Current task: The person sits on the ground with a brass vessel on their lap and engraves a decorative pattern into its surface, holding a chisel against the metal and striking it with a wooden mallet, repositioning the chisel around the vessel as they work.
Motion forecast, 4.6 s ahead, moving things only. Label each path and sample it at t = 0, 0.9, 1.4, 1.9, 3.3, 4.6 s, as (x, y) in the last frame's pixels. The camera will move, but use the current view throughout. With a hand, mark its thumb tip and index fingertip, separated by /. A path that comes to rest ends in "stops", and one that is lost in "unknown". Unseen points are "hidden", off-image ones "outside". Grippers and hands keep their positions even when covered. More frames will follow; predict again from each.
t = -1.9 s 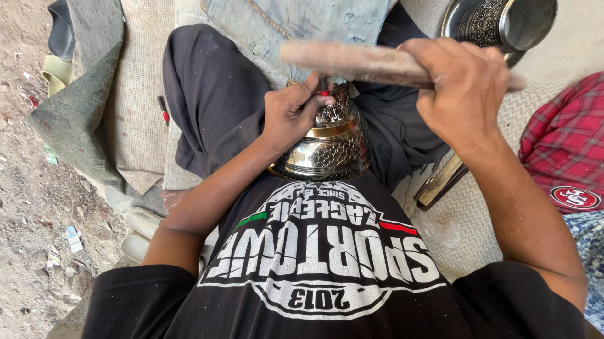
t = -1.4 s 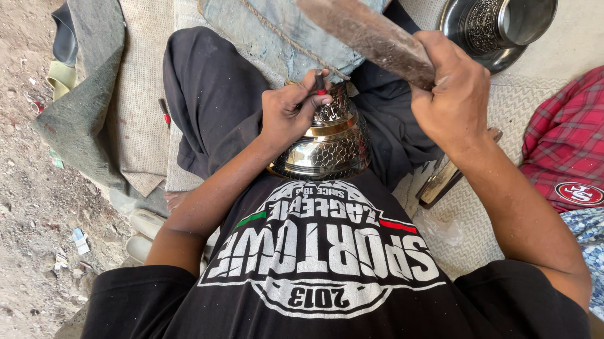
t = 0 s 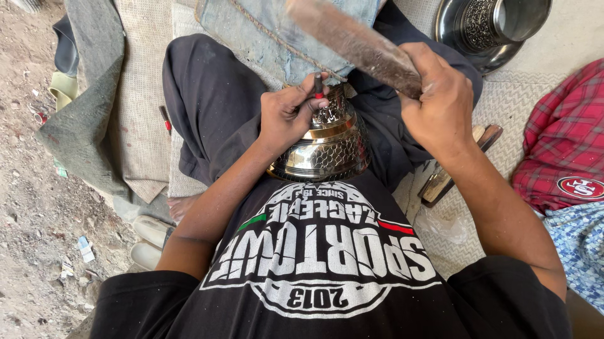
wooden mallet stick: (387, 64) (429, 67) (418, 62) (399, 84) (373, 52) (414, 96)
small chisel with red band: (318, 90) (344, 96) (348, 96) (343, 102) (306, 83) (338, 107)
left hand: (326, 100)/(326, 80) (350, 107)/(347, 70) (351, 107)/(352, 75) (348, 108)/(347, 98) (308, 95)/(311, 68) (325, 115)/(349, 89)
right hand: (415, 85)/(402, 55) (461, 87)/(449, 57) (426, 85)/(426, 58) (421, 91)/(411, 67) (385, 81)/(386, 51) (416, 127)/(436, 104)

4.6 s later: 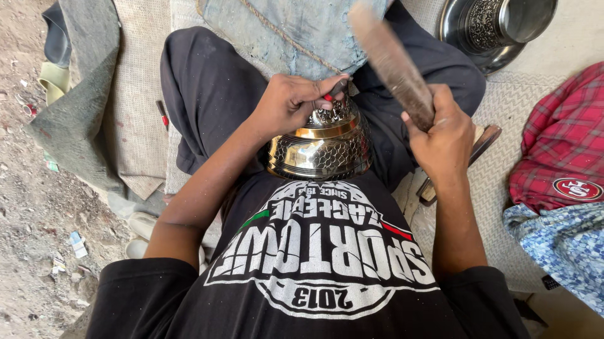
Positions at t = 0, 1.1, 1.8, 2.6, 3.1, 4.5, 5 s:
wooden mallet stick: (406, 85) (402, 139) (434, 148) (431, 115) (419, 91) (359, 83) (368, 88)
small chisel with red band: (333, 93) (348, 124) (352, 135) (345, 114) (335, 77) (259, 48) (237, 34)
engraved brass vessel: (319, 139) (319, 139) (319, 139) (319, 139) (319, 139) (302, 91) (296, 85)
left hand: (321, 101)/(345, 75) (335, 129)/(364, 111) (328, 136)/(365, 124) (334, 119)/(356, 108) (336, 94)/(338, 54) (273, 45)/(284, 32) (275, 36)/(279, 28)
right hand: (407, 115)/(426, 93) (418, 162)/(427, 144) (417, 174)/(430, 161) (420, 142)/(439, 126) (410, 123)/(425, 103) (349, 94)/(344, 110) (357, 109)/(353, 120)

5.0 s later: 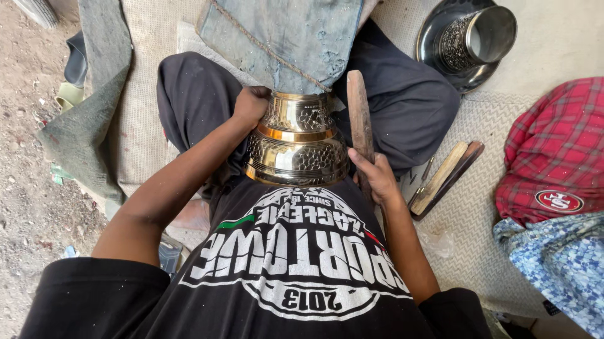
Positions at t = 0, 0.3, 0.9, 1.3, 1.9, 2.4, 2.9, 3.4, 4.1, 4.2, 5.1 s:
wooden mallet stick: (361, 132) (376, 122) (398, 79) (378, 91) (421, 53) (377, 80) (376, 50) (374, 53) (389, 71) (390, 66) (380, 60)
small chisel with red band: (250, 90) (238, 83) (321, 95) (322, 100) (323, 94) (325, 93) (326, 89) (326, 90) (322, 95) (323, 97) (323, 102)
engraved brass vessel: (297, 139) (314, 146) stops
left hand: (281, 89)/(285, 82) (253, 84)/(239, 56) (321, 109)/(326, 76) (319, 106)/(329, 80) (323, 104)/(328, 73) (321, 101)/(330, 72) (322, 99)/(331, 68) (320, 101)/(333, 70) (326, 106)/(326, 73) (328, 109)/(327, 75) (322, 115)/(325, 85)
right hand: (352, 150)/(349, 158) (362, 148)/(365, 143) (382, 121)/(403, 96) (397, 105)/(396, 81) (388, 79)/(408, 50) (406, 98)/(400, 75) (385, 75)/(391, 54) (386, 86)/(388, 67) (421, 97)/(415, 66) (423, 88)/(414, 61) (390, 97)/(384, 75)

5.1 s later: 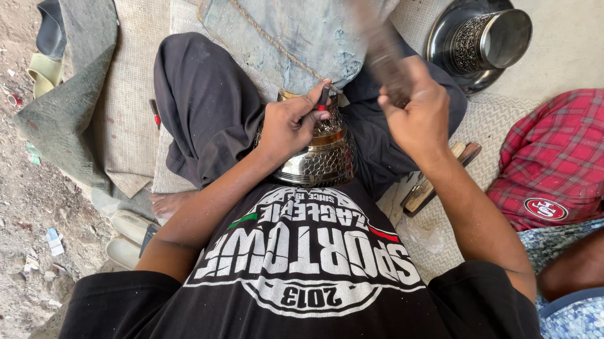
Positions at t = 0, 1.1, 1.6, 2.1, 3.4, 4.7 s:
wooden mallet stick: (387, 61) (361, 58) (364, 47) (358, 74) (366, 49) (349, 98)
small chisel with red band: (323, 102) (319, 92) (314, 91) (314, 93) (304, 93) (306, 101)
left hand: (321, 114)/(327, 84) (315, 104)/(320, 87) (307, 103)/(314, 91) (308, 105)/(316, 87) (302, 106)/(309, 82) (302, 115)/(309, 98)
right hand: (393, 101)/(390, 78) (383, 81)/(384, 55) (377, 87)/(380, 63) (386, 103)/(385, 84) (377, 99)/(377, 76) (357, 124)/(364, 103)

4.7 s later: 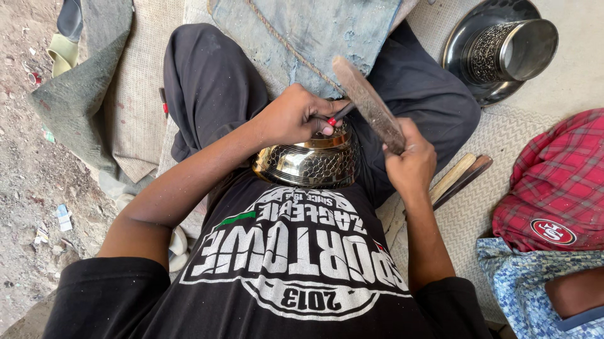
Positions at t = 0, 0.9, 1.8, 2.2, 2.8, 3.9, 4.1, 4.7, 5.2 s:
wooden mallet stick: (377, 115) (376, 104) (408, 99) (400, 92) (454, 57) (393, 77) (407, 87) (397, 114) (387, 117)
small chisel with red band: (337, 118) (338, 111) (341, 111) (338, 103) (336, 97) (337, 96) (337, 101) (336, 112) (335, 116)
left hand: (331, 131)/(340, 115) (333, 124)/(351, 102) (331, 120)/(355, 99) (325, 110)/(352, 85) (332, 111)/(350, 78) (330, 109)/(346, 87) (331, 113)/(348, 86) (333, 126)/(345, 105) (329, 128)/(347, 105)
right hand: (382, 140)/(392, 121) (379, 131)/(391, 111) (388, 140)/(396, 125) (406, 130)/(415, 106) (397, 105)/(424, 72) (393, 119)/(403, 92) (400, 132)/(409, 108) (408, 149)/(414, 126) (393, 148)/(403, 125)

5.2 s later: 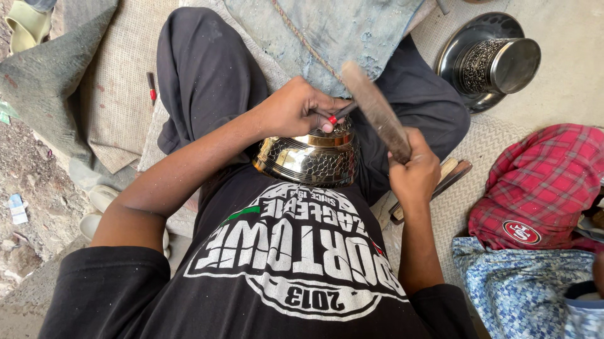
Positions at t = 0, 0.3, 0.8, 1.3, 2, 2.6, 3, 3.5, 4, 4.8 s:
wooden mallet stick: (383, 121) (409, 108) (422, 104) (430, 104) (382, 122) (444, 91) (391, 112) (471, 98) (468, 102) (372, 116)
small chisel with red band: (337, 117) (338, 118) (335, 121) (332, 120) (323, 114) (319, 112) (321, 114) (321, 114) (319, 114) (318, 119)
left hand: (330, 128)/(349, 106) (334, 129)/(353, 107) (328, 134)/(349, 109) (324, 135)/(349, 107) (317, 133)/(339, 104) (313, 128)/(335, 99) (313, 130)/(335, 101) stops
right hand: (387, 151)/(399, 130) (387, 148)/(407, 123) (399, 149)/(422, 117) (392, 152)/(412, 127) (388, 147)/(405, 121) (395, 143)/(423, 115) (389, 148)/(404, 122) (387, 140)/(410, 117) (382, 133)/(408, 107) (391, 139)/(402, 112)

